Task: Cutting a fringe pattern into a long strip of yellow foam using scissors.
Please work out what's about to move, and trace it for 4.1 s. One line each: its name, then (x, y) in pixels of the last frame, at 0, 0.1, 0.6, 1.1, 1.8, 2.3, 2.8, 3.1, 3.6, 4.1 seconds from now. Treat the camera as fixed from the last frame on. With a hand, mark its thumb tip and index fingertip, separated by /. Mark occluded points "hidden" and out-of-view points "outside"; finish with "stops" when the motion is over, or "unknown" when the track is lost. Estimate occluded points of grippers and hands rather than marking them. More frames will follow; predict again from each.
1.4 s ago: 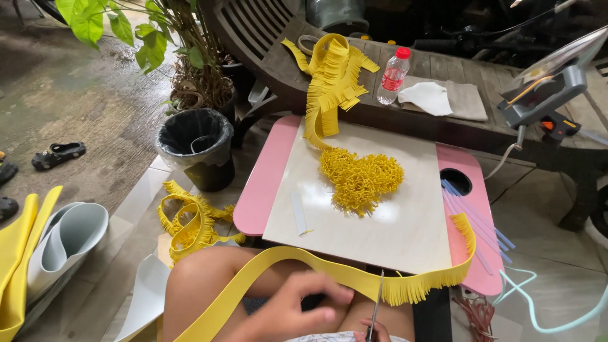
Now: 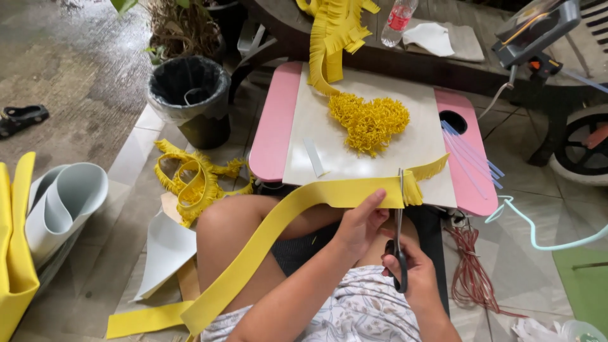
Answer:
long yellow foam strip: (328, 193) (328, 188) (318, 172) (319, 171) (319, 176) stops
black-handled scissors: (398, 242) (397, 237) (374, 214) (371, 213) stops
left hand: (380, 194)/(383, 194) (385, 186)/(389, 183) (349, 168)/(349, 164) (346, 168)/(347, 169) (349, 174)/(347, 170) (352, 175)/(350, 172) (352, 177)/(351, 173) (352, 177)/(351, 174) (353, 177)/(351, 173) (349, 174)/(344, 169)
right hand: (383, 259)/(387, 234) (381, 254)/(386, 229) (360, 231)/(367, 213) (354, 231)/(361, 207) (368, 220)/(355, 211) (366, 219)/(354, 211) (358, 225)/(358, 221) (358, 226)/(358, 221) (361, 224)/(359, 221) (369, 224)/(355, 213)

